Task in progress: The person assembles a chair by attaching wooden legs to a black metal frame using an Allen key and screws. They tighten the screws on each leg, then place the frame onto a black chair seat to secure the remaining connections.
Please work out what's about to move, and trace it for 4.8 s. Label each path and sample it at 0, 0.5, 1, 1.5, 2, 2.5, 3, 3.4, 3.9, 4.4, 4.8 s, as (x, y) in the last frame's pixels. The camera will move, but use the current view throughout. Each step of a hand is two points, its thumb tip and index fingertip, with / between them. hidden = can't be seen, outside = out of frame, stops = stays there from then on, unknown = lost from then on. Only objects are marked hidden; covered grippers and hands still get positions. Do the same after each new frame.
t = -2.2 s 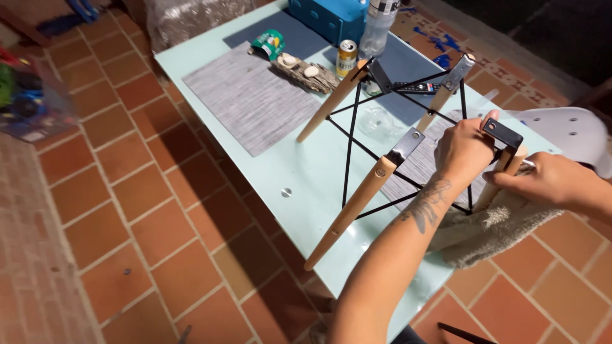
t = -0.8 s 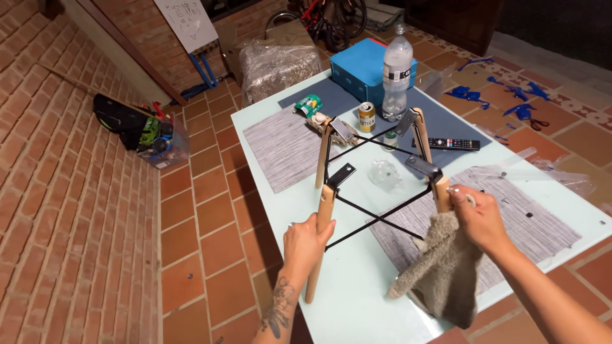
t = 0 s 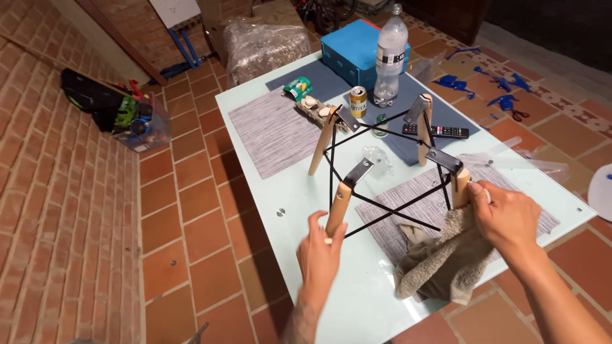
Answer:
chair base with wooden legs and black metal frame: (387, 174) (387, 188) (395, 194) (393, 199) (395, 199) (393, 197) (397, 188) (395, 189) (397, 191) (392, 183) (392, 180)
grey-beige cloth: (447, 258) (459, 260) (461, 266) (465, 270) (466, 269) (475, 265) (473, 259) (486, 254) (475, 263) (473, 253) (472, 247)
small metal wrench: (328, 241) (440, 198) (458, 187) hidden hidden hidden hidden hidden (450, 178) hidden hidden
left hand: (344, 226)/(326, 217) (427, 180)/(434, 189) (438, 185)/(456, 169) (466, 164)/(466, 197) (465, 181)/(471, 190) (454, 186)/(469, 168) (460, 177)/(478, 177) (464, 176)/(479, 180) (441, 162)/(454, 174) (458, 155)/(458, 173) (455, 155)/(459, 167)
right hand: (476, 183)/(482, 210) (539, 203)/(525, 213) (529, 201)/(519, 205) (518, 215)/(520, 210) (463, 227)/(511, 210) (473, 217)/(527, 217) (478, 207)/(516, 219) (465, 201)/(515, 199) (476, 214)/(500, 201) (472, 193)/(475, 170) (469, 191)/(476, 168)

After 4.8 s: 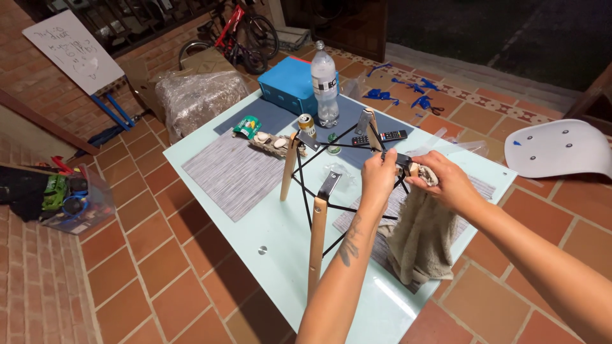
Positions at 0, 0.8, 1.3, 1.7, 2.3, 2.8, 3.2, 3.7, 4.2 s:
chair base with wooden legs and black metal frame: (342, 184) (343, 182) (344, 184) (344, 189) (339, 184) (445, 187) outside hidden outside
grey-beige cloth: (423, 232) (422, 236) (422, 238) (428, 238) (416, 250) (509, 274) outside outside outside
left hand: (391, 151)/(397, 162) (406, 156)/(407, 154) (399, 156)/(407, 156) (378, 206)/(364, 189) (316, 222)/(301, 230) (426, 282)/(407, 268) unknown
right hand: (410, 181)/(411, 160) (416, 190)/(420, 173) (415, 194)/(417, 176) (448, 191)/(451, 170) (398, 205)/(401, 193) (549, 229)/(568, 218) outside unknown

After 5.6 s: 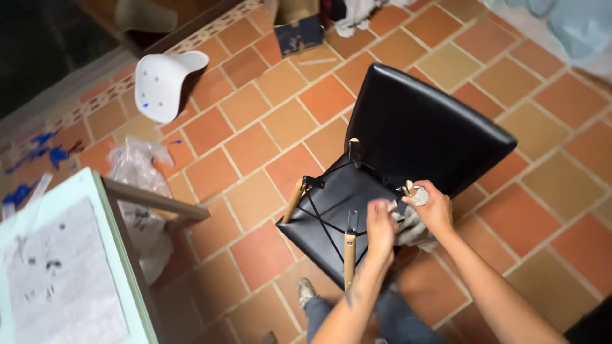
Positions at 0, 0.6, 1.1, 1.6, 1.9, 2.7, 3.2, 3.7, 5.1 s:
chair base with wooden legs and black metal frame: (344, 203) (345, 201) (340, 205) (341, 207) (342, 206) (345, 210) (347, 211) stops
grey-beige cloth: (411, 225) (416, 218) (411, 208) (412, 212) (413, 213) (413, 204) (425, 203) (419, 203) (413, 201)
small metal wrench: (392, 205) (393, 187) (393, 189) hidden hidden hidden hidden hidden hidden
left hand: (379, 203)/(387, 205) (381, 176)/(391, 183) (381, 183)/(388, 180) (384, 184)/(391, 184) (384, 182)/(394, 185) (383, 191)/(393, 189) (386, 190)/(396, 189) (388, 189)/(396, 190) (392, 191)/(402, 196)
right hand: (402, 201)/(412, 186) (402, 191)/(417, 175) (399, 196)/(411, 177) (399, 198)/(408, 179) (400, 199)/(410, 180) (401, 202)/(406, 173) (439, 188)/(438, 183) (407, 208)/(422, 188) (414, 199)/(442, 219)

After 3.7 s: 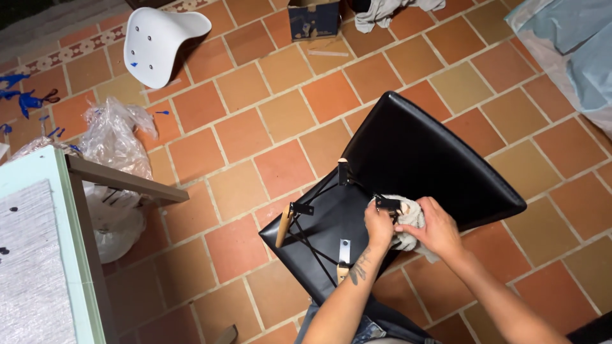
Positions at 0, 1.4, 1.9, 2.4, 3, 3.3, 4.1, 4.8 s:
left hand: (377, 202)/(386, 203) (382, 205)/(391, 212) (383, 205)/(392, 214) (385, 205)/(394, 213) (385, 204)/(393, 213) (386, 205)/(394, 213) stops
right hand: (397, 228)/(414, 210) (406, 221)/(431, 246) (406, 217)/(419, 220) (406, 219)/(420, 234) (419, 217)/(425, 235) (419, 217)/(422, 234) (405, 227)/(419, 235) (417, 234)/(436, 234)

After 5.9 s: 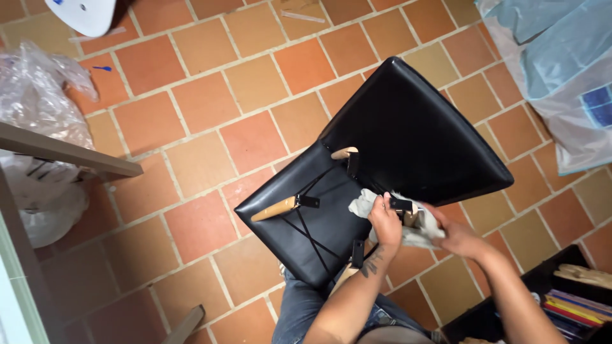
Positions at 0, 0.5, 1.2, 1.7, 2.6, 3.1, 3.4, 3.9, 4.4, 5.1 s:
chair base with wooden legs and black metal frame: (335, 218) (332, 215) (332, 217) (331, 217) (334, 214) (335, 213) (335, 213) (337, 215) (336, 180) (338, 168)
grey-beige cloth: (409, 222) (405, 198) (405, 209) (432, 212) (412, 223) (414, 224) (418, 234) (414, 217) (421, 180) (416, 172)
left hand: (384, 191)/(388, 205) (380, 190)/(384, 203) (376, 190)/(382, 205) (375, 191)/(382, 205) (383, 194)/(386, 206) (384, 193)/(386, 205) (384, 193)/(387, 205) (385, 199)/(388, 208) (375, 165)/(384, 170) (383, 157)/(388, 160)
right hand: (428, 238)/(422, 204) (408, 209)/(411, 185) (406, 213)/(402, 198) (457, 191)/(453, 199) (412, 233)/(420, 226) (414, 236)/(419, 232) (417, 231)/(420, 230) (430, 234)/(425, 218) (432, 189)/(417, 170) (401, 154)/(418, 150)

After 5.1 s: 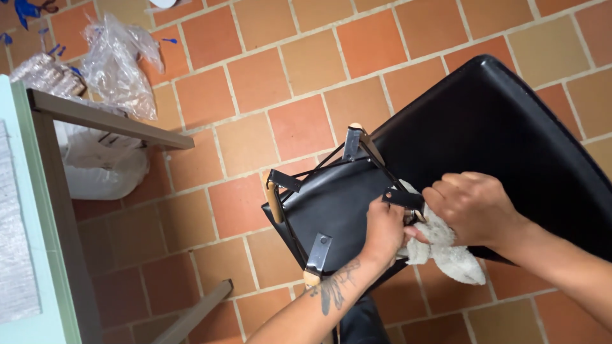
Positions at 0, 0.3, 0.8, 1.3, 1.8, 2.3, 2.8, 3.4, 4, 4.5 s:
chair base with wooden legs and black metal frame: (337, 208) (337, 212) (336, 214) (334, 216) (338, 222) (344, 225) (341, 228) (352, 242) (347, 235) (347, 237)
grey-beige cloth: (435, 241) (423, 238) (408, 241) (412, 239) (427, 244) (435, 253) (441, 250) (432, 242) (417, 249) (415, 246)
silver Allen key: hidden hidden hidden hidden (439, 232) hidden hidden (461, 269) hidden hidden
left hand: (400, 202)/(405, 209) (395, 210)/(397, 220) (393, 218)/(398, 222) (390, 205)/(392, 221) (394, 209)/(401, 221) (398, 215)/(407, 231) (399, 219)/(407, 237) (412, 239)/(413, 254) stops
right hand: (420, 211)/(446, 210) (416, 225)/(439, 217) (397, 234)/(404, 213) (404, 224)/(404, 218) (413, 247)/(446, 207) (440, 278)/(446, 227) (424, 248)/(422, 223) (456, 282)/(457, 278) (428, 266)/(446, 286) (427, 268)/(459, 277)

